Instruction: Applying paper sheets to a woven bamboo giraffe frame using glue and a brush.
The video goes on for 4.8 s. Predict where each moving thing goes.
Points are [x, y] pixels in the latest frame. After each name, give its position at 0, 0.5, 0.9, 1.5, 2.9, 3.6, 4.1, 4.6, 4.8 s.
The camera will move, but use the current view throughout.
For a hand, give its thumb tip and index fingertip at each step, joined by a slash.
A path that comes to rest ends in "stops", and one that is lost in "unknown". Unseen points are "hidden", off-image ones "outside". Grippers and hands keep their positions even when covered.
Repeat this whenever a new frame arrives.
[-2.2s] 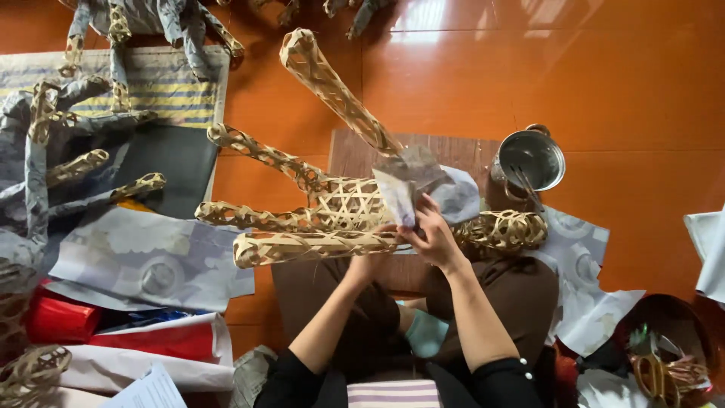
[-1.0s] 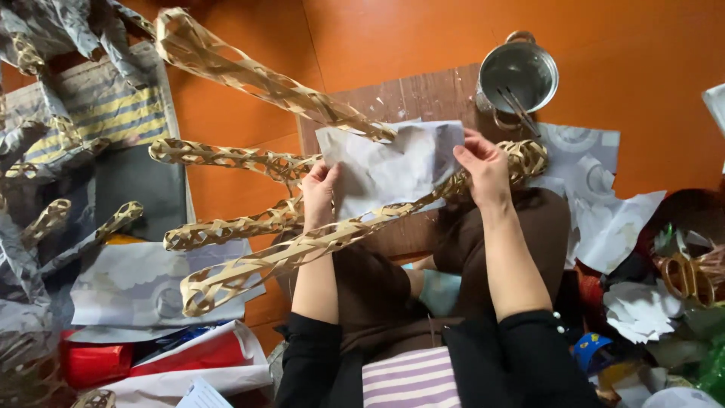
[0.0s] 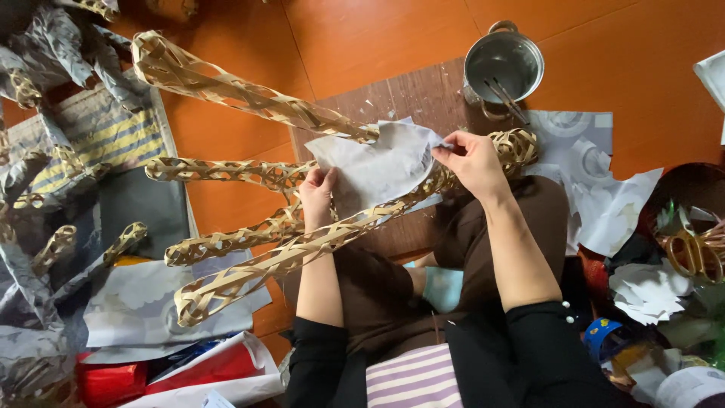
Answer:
grey-white paper sheet: [376, 164] [380, 164] [377, 163] [360, 158] [351, 157] [349, 163] [352, 152] [360, 154] [363, 163]
left hand: [334, 170]/[333, 169] [328, 173]/[322, 160] [395, 265]/[395, 253] [375, 180]/[353, 152] [378, 173]/[370, 158] [372, 188]/[356, 148] [373, 187]/[347, 145] [371, 185]/[346, 143] [372, 177]/[349, 141]
right hand: [433, 151]/[433, 151] [435, 149]/[441, 146] [418, 163]/[417, 154] [396, 204]/[387, 188] [396, 186]/[390, 168] [392, 195]/[393, 181] [413, 174]/[403, 165] [406, 198]/[407, 187] [403, 202]/[406, 190]

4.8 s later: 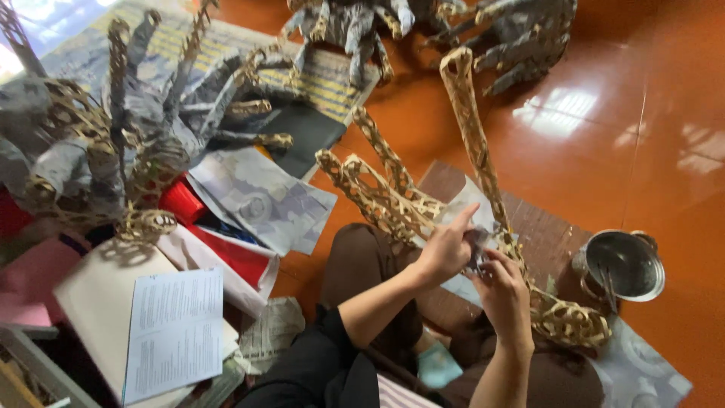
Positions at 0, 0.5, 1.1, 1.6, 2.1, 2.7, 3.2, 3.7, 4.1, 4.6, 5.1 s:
grey-white paper sheet: [470, 221] [474, 222] [492, 229] [498, 235] [498, 236] [499, 240] [508, 247] [519, 255] [508, 258] [502, 261] [489, 247]
left hand: [468, 235]/[475, 200] [476, 253]/[486, 217] [387, 250]/[399, 240] [176, 281]/[203, 250] [415, 228]/[419, 224] [446, 222]/[442, 222] [465, 226]/[455, 222] [467, 221]/[461, 225] [465, 221]/[457, 226] [465, 223]/[469, 218] [447, 212]/[451, 207]
right hand: [471, 271]/[482, 264] [478, 264]/[485, 254] [501, 261]/[504, 258] [505, 264]/[507, 264] [512, 266]/[509, 275] [513, 272]/[510, 277] [515, 280]/[514, 288] [528, 286]/[529, 283] [548, 296]/[546, 293] [542, 303]/[539, 306] [555, 265]/[561, 253]

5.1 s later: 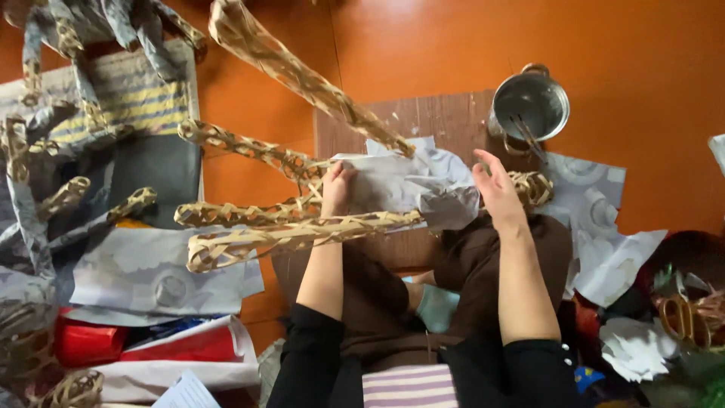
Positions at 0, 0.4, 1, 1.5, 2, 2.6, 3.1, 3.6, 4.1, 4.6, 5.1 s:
woven bamboo giraffe frame: [349, 190] [349, 190] [349, 190] [355, 188] [358, 187] [348, 202] [361, 198] [347, 192] [347, 191] [353, 179] [356, 190]
grey-white paper sheet: [410, 184] [420, 186] [405, 183] [400, 176] [403, 170] [393, 175] [405, 183] [409, 183] [407, 191] [402, 168] [400, 172]
left hand: [354, 170]/[356, 162] [362, 161]/[365, 167] [366, 169]/[365, 175] [383, 226]/[393, 229] [387, 217]/[394, 221] [389, 218]/[392, 224] [390, 217]/[396, 222] [397, 187]/[398, 165] [388, 170]/[389, 173] [386, 182]/[387, 163] [434, 230]/[414, 197]
right hand: [474, 171]/[474, 153] [477, 173]/[497, 138] [413, 187]/[414, 174] [409, 180]/[407, 158] [404, 182]/[407, 150] [401, 187]/[403, 153] [411, 197]/[416, 155] [399, 212]/[409, 177] [399, 209]/[412, 178] [413, 182]/[424, 155] [420, 172]/[429, 150]

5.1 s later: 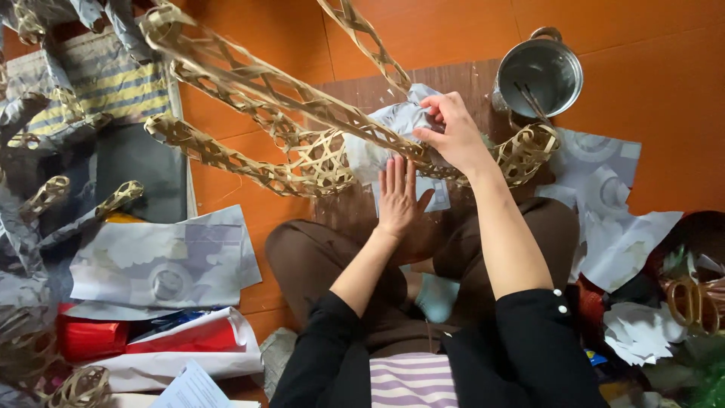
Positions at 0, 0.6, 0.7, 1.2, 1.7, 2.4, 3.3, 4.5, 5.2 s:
woven bamboo giraffe frame: [343, 159] [344, 165] [341, 162] [334, 174] [341, 172] [342, 172] [334, 177] [230, 193] [235, 233]
grey-white paper sheet: [391, 134] [387, 140] [387, 144] [395, 169] [418, 170] [422, 169] [405, 170] [281, 158] [298, 199]
left hand: [433, 193]/[409, 160] [400, 191]/[403, 189] [393, 192]/[397, 191] [401, 159]/[394, 130] [409, 164]/[412, 141] [399, 169]/[409, 144] [403, 156]/[397, 150] [209, 112]/[240, 101] [217, 168]/[235, 149]
right hand: [413, 133]/[423, 107] [411, 147]/[420, 120] [408, 159]/[418, 130] [448, 170]/[440, 165] [436, 128]/[430, 123] [432, 122]/[448, 72] [430, 130]/[432, 103] [410, 183]/[403, 147] [365, 193]/[367, 192]

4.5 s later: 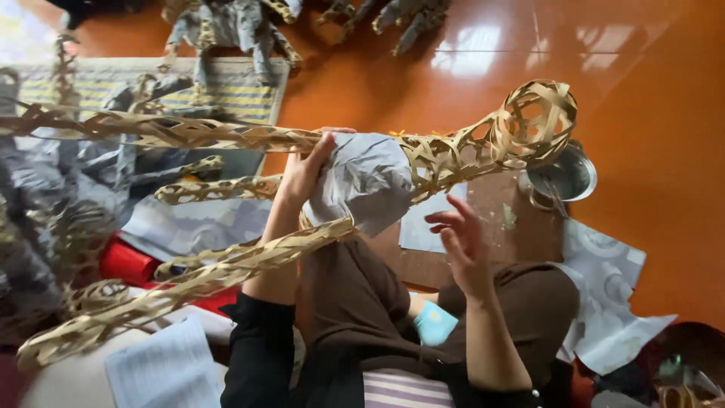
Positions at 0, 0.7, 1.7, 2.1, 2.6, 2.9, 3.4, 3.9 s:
woven bamboo giraffe frame: [317, 193] [314, 217] [304, 218] [303, 209] [300, 211] [301, 218] [308, 212] [262, 161]
grey-white paper sheet: [360, 181] [370, 206] [343, 197] [341, 192] [341, 192] [347, 197] [348, 194] [282, 125]
left hand: [333, 136]/[350, 138] [321, 170]/[332, 166] [306, 163]/[318, 160] [304, 160]/[317, 158] [304, 159]/[315, 159] [312, 164]/[320, 163] [309, 166]/[319, 164] [213, 107]/[230, 93]
right hand: [447, 226]/[448, 200] [411, 224]/[413, 223] [388, 218]/[386, 216] [386, 218]/[381, 217] [387, 214]/[384, 213] [389, 221]/[392, 215] [381, 229]/[382, 224] [414, 228]/[411, 211]

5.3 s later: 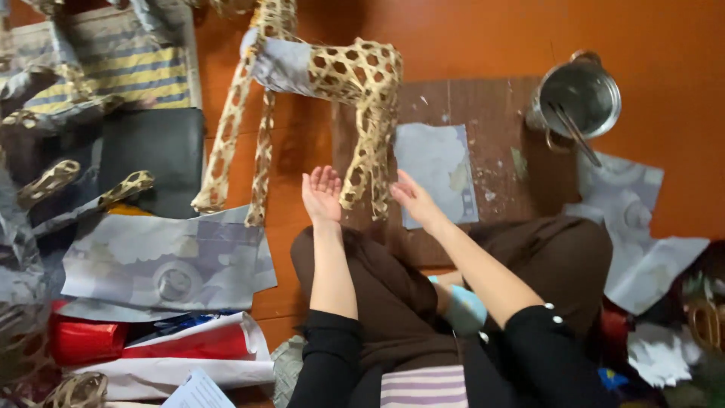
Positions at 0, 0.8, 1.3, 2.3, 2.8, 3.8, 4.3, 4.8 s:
woven bamboo giraffe frame: [315, 70] [286, 69] stops
grey-white paper sheet: [279, 65] [255, 63] [254, 57] [254, 61] stops
left hand: [303, 175]/[319, 168] [334, 159]/[338, 159] [325, 164]/[341, 161] [338, 169]/[340, 154] [347, 172]/[342, 153] [352, 173]/[348, 157] stops
right hand: [395, 191]/[399, 172] [364, 211]/[360, 189] [358, 212]/[354, 190] [351, 157]/[350, 159] [356, 155]/[356, 157] [358, 157]/[357, 161] [354, 154]/[359, 164] [356, 151]/[359, 162]

